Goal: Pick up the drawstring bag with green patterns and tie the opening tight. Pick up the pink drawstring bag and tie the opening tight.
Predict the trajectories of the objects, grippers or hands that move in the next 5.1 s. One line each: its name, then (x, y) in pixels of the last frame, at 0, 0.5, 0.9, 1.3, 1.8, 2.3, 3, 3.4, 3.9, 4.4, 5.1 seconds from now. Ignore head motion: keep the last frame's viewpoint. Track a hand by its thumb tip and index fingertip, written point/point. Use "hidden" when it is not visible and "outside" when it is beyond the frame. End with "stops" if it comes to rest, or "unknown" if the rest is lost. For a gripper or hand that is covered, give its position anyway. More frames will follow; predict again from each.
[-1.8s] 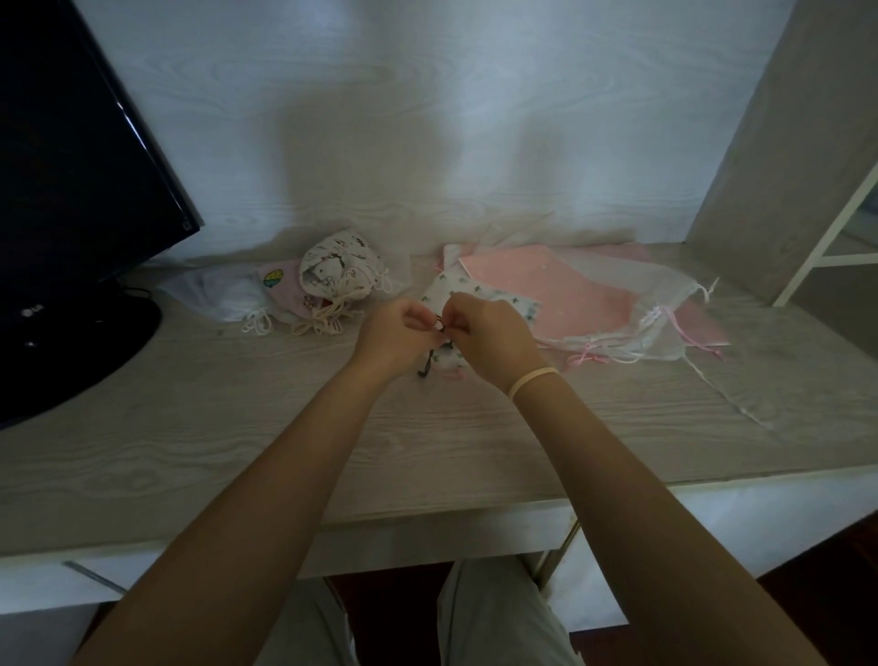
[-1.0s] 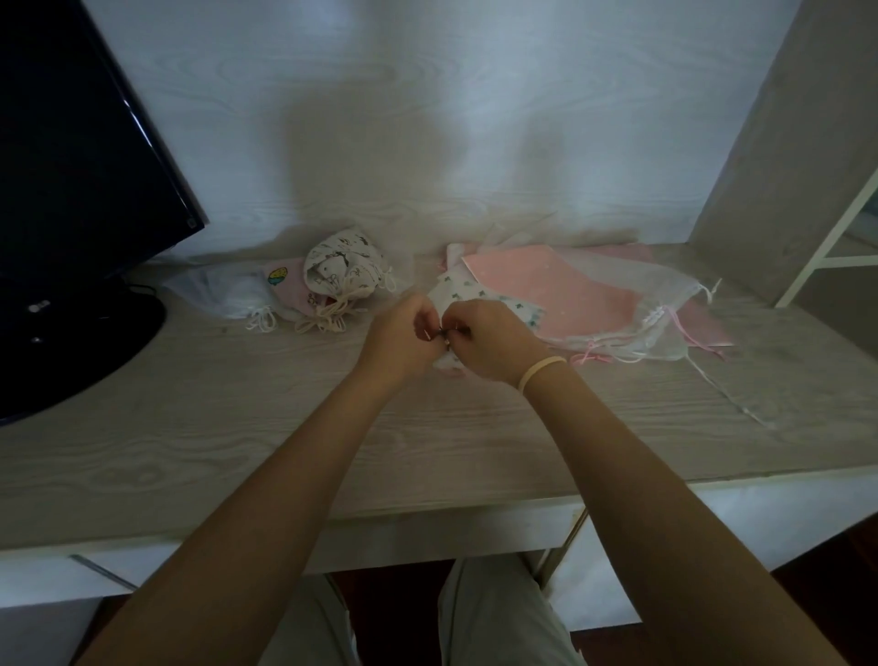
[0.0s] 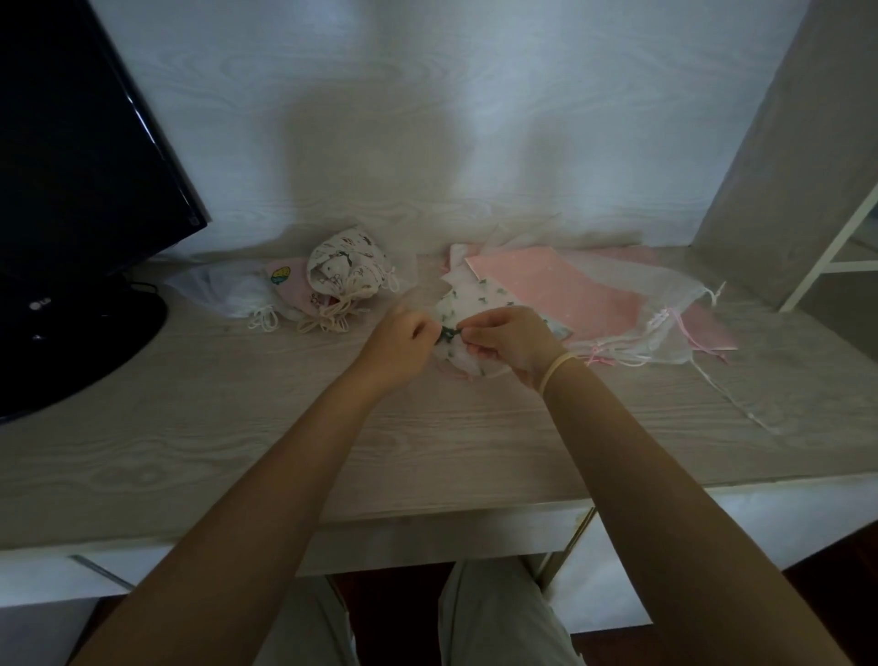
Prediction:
white drawstring bag with green patterns: (477, 310) (469, 319) (460, 317) (488, 319) (322, 251) (313, 266) stops
pink drawstring bag: (560, 293) (560, 293) (560, 293) (560, 293) (560, 293) (520, 276) (529, 286) (451, 282) (450, 291) (446, 294) (463, 299)
left hand: (433, 325)/(425, 349) (428, 344)/(400, 372) (417, 348)/(395, 367) (461, 348)/(456, 359) (311, 284)/(315, 281) (383, 303)/(390, 312) (460, 329)/(472, 338) (449, 316)/(466, 328) (435, 324)/(433, 332) (395, 313)/(391, 342) (344, 331)/(337, 338)
right hand: (465, 335)/(459, 330) (470, 335)/(475, 336) (460, 336)/(464, 338) (509, 328)/(532, 348) (390, 290)/(386, 250) (504, 315)/(518, 291) (549, 300)/(543, 301) (451, 329)/(449, 333) (528, 340)/(531, 330) (516, 311)/(528, 339) (591, 309)/(591, 322)

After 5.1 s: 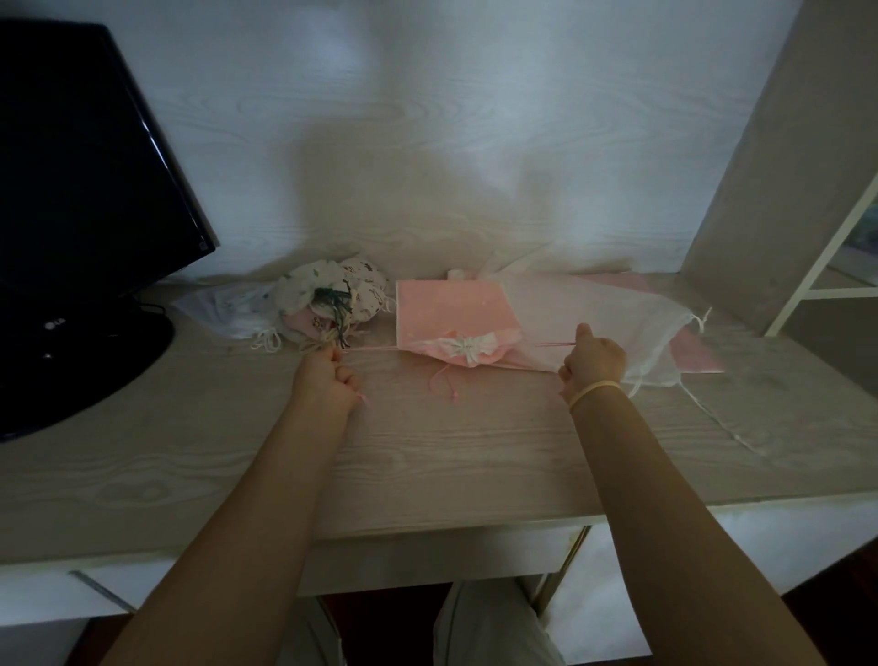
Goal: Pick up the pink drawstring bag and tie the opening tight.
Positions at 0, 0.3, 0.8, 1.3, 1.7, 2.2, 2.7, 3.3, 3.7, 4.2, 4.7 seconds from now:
left hand: (341, 350)/(334, 357) (333, 351)/(333, 358) (464, 298)/(463, 322) (428, 320)/(465, 355) (435, 322)/(449, 327) (448, 308)/(462, 312) (450, 319)/(463, 323) (470, 339)/(478, 359) (460, 328)/(473, 346) (447, 319)/(458, 333) (445, 318)/(457, 335)
right hand: (578, 330)/(578, 343) (569, 335)/(564, 348) (445, 347)/(446, 319) (483, 257)/(474, 279) (499, 294)/(520, 270) (486, 357)/(460, 340) (479, 350)/(488, 354) (465, 264)/(468, 231) (468, 325)/(456, 321) (470, 346)/(468, 365) (469, 347)/(479, 365)

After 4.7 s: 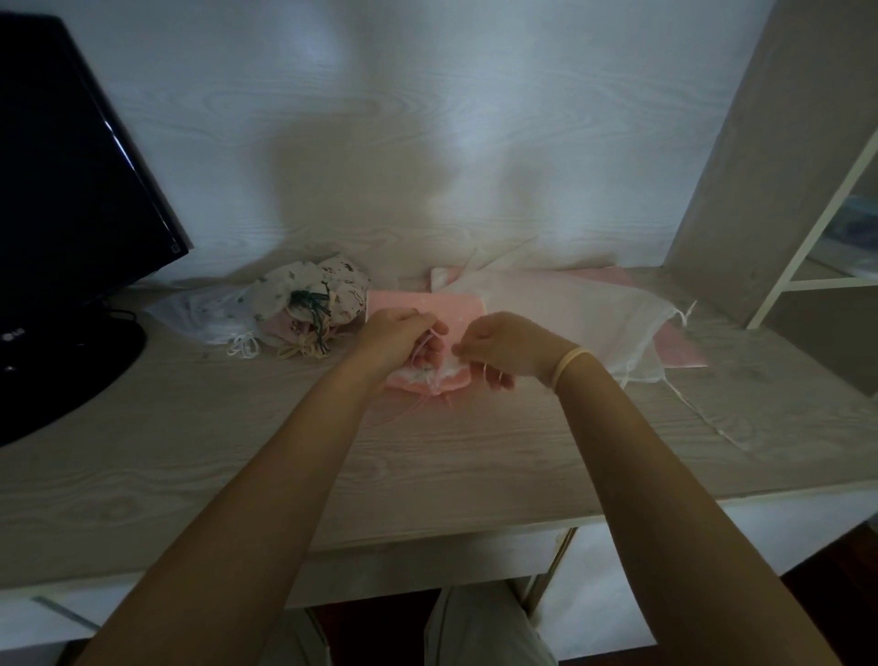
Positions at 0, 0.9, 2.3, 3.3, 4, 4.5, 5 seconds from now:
left hand: (429, 320)/(443, 336) (443, 335)/(445, 338) (422, 329)/(427, 331) (385, 322)/(398, 334) (405, 351)/(404, 366) (436, 345)/(440, 363) (447, 326)/(451, 325)
right hand: (455, 349)/(465, 367) (445, 355)/(452, 376) (462, 314)/(459, 326) (447, 351)/(464, 348) (447, 351)/(452, 347) (453, 352)/(457, 351) (443, 354)/(464, 344)

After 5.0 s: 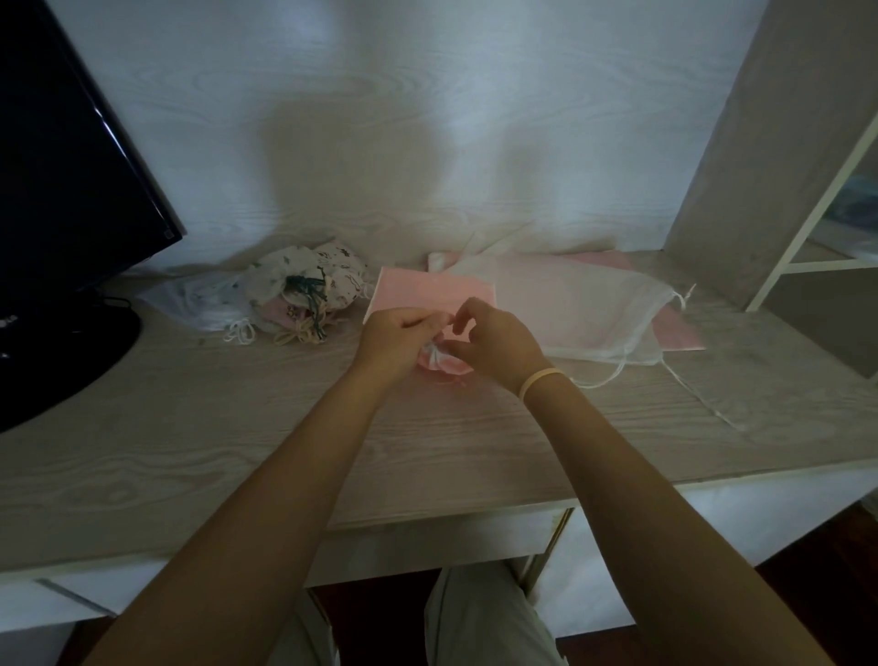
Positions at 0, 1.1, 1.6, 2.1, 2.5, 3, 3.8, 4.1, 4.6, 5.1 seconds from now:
pink drawstring bag: (436, 309) (458, 347) (460, 349) (459, 342) (457, 339) (460, 334) (475, 336) (476, 336) (478, 339) (466, 342)
left hand: (443, 312)/(447, 312) (422, 331)/(425, 342) (424, 329)/(422, 326) (432, 318)/(426, 322) (427, 340)/(428, 324) (429, 339)/(428, 327) (425, 341)/(427, 331) (423, 342)/(424, 334) (421, 337)/(413, 361) (397, 341)/(377, 370)
right hand: (438, 341)/(460, 330) (430, 340)/(428, 331) (431, 347)/(441, 327) (430, 343)/(442, 331) (434, 334)/(438, 327) (440, 324)/(434, 325) (432, 340)/(432, 340) (435, 342)/(432, 346) (439, 344)/(438, 348) (464, 328)/(476, 333)

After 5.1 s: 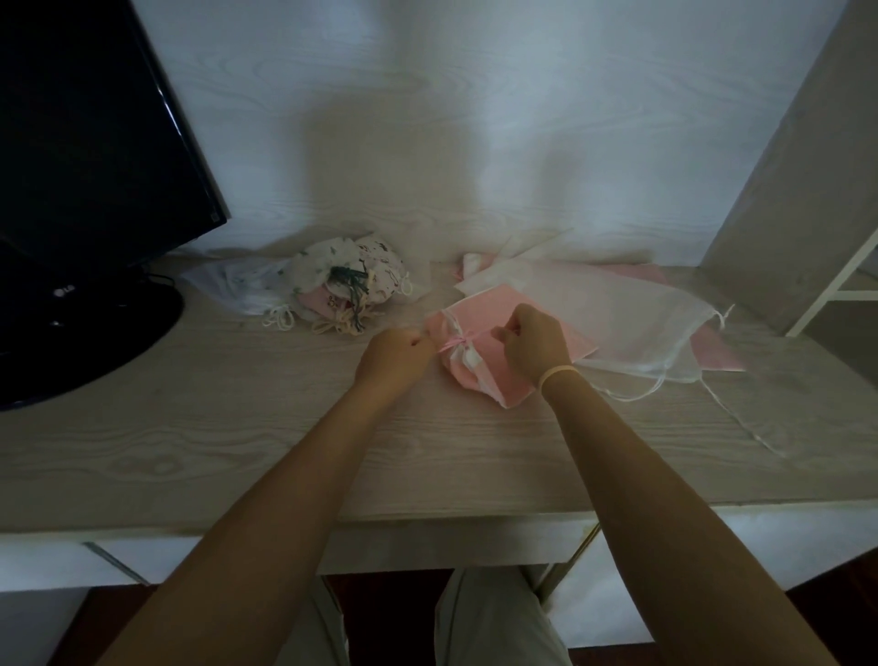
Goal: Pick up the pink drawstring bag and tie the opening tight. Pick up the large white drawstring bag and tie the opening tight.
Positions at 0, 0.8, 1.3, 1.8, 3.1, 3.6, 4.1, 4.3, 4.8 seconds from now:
pink drawstring bag: (501, 341) (479, 326) (393, 247) (326, 253) (290, 274) stops
large white drawstring bag: (598, 313) (598, 313) (598, 313) (598, 313) (557, 295) (541, 288) (545, 301) (536, 302) (511, 308)
left hand: (433, 335)/(414, 362) (456, 384)/(465, 378) (371, 264)/(370, 276) (282, 260)/(273, 263) (449, 305)/(449, 321) (477, 306)/(484, 324) (473, 333)/(475, 345) (456, 328)/(455, 360) (403, 339)/(411, 349)
right hand: (499, 326)/(511, 333) (526, 345)/(528, 360) (376, 211)/(376, 164) (376, 262)/(386, 243) (535, 334)/(543, 315) (492, 299)/(480, 285) (515, 361)/(513, 349) (503, 337)/(499, 337) (571, 378)/(593, 348)

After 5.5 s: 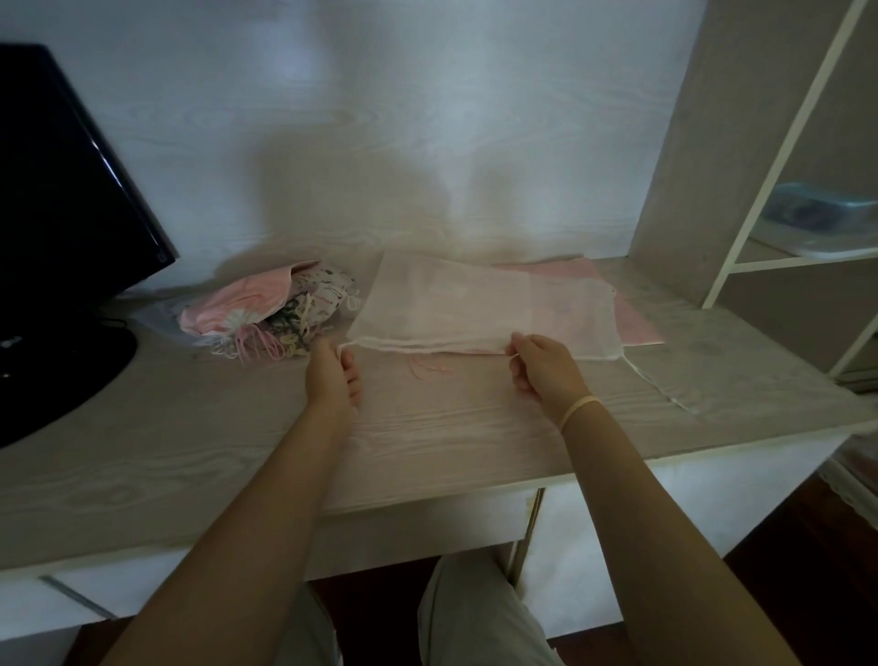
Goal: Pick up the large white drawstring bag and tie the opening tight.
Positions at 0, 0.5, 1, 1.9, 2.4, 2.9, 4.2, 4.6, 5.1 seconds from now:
left hand: (338, 343)/(345, 361) (323, 348)/(330, 354) (396, 310)/(417, 310) (340, 348)/(339, 374) (413, 364)/(376, 379) (397, 350)/(372, 369) (392, 295)/(411, 306) (410, 287)/(429, 303) (442, 350)/(443, 350)
right hand: (515, 336)/(506, 354) (552, 343)/(548, 351) (488, 308)/(481, 329) (511, 333)/(520, 349) (455, 373)/(484, 373) (476, 357)/(484, 352) (416, 354)/(417, 328) (417, 310)/(417, 328) (515, 271)/(507, 287)

